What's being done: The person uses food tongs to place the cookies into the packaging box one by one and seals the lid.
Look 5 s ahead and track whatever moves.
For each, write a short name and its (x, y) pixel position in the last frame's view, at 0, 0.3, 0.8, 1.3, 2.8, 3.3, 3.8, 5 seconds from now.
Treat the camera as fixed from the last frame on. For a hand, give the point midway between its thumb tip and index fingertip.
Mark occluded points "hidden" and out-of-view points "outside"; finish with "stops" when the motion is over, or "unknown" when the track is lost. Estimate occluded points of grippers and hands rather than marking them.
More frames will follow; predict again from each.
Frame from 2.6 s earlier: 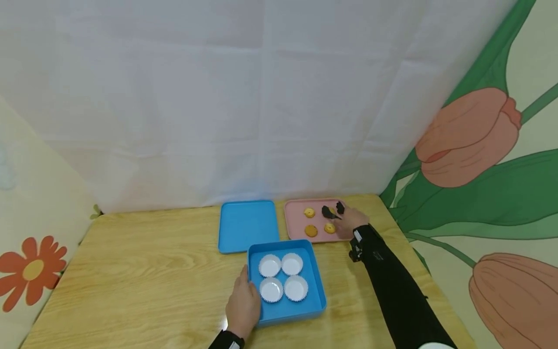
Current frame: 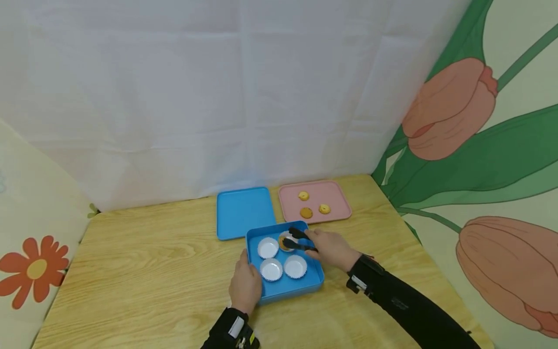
black food tongs: (320, 246) (320, 245) (334, 227) (347, 213) (344, 215) (346, 213) (345, 212) (330, 271)
yellow swirl cookie: (324, 208) (324, 208) (324, 208) (324, 208) (326, 206) (328, 203) (317, 197) (295, 261)
right hand: (298, 244) (298, 242) (312, 220) (329, 208) (327, 215) (329, 211) (323, 206) (305, 268)

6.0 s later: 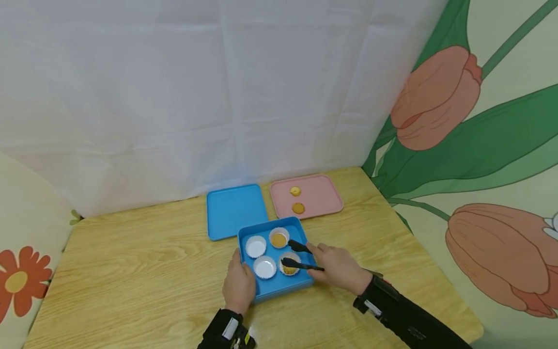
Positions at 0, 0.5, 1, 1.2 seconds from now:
black food tongs: (325, 264) (328, 224) (319, 186) (315, 187)
right hand: (300, 259) (303, 217) (300, 180) (297, 182)

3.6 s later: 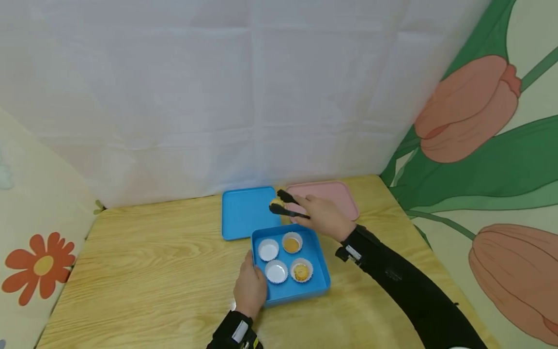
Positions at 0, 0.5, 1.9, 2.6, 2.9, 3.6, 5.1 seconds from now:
black food tongs: (312, 212) (303, 242) (324, 221) (340, 215) (337, 220) (336, 221) (320, 245)
yellow swirl cookie: (277, 203) (269, 241) (270, 251) stops
flat golden-brown cookie: hidden (312, 214) (312, 214) (312, 214) (315, 213) (315, 212) (283, 233)
right hand: (285, 209) (275, 242) (300, 216) (320, 209) (317, 216) (315, 218) (293, 240)

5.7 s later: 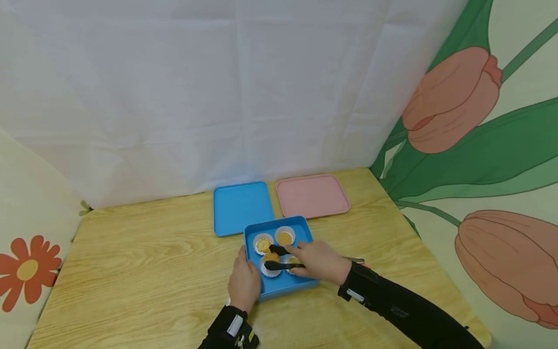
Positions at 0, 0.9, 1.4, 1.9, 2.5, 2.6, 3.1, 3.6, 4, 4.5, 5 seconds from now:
black food tongs: (309, 260) (308, 259) (323, 228) (363, 204) (389, 217) (390, 220) (392, 237) (392, 241) stops
right hand: (280, 262) (279, 259) (297, 220) (345, 189) (375, 205) (376, 208) (376, 224) (376, 228) stops

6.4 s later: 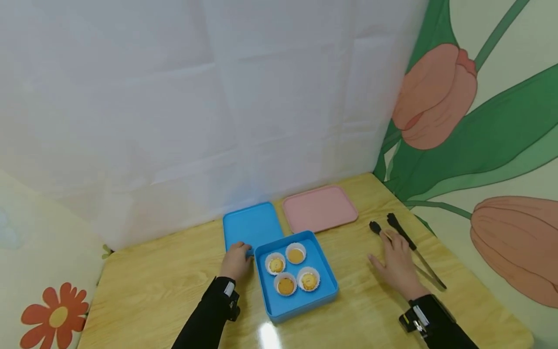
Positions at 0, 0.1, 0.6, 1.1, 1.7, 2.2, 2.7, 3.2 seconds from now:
blue square box lid: (253, 228) (253, 228) (252, 227) (247, 221) (239, 209) (278, 203) (299, 214) (293, 231)
left hand: (243, 255) (244, 256) (244, 256) (234, 237) (215, 218) (237, 214) (257, 223) (248, 234)
right hand: (370, 246) (370, 246) (357, 262) (328, 277) (326, 281) (322, 262) (316, 227) (316, 230)

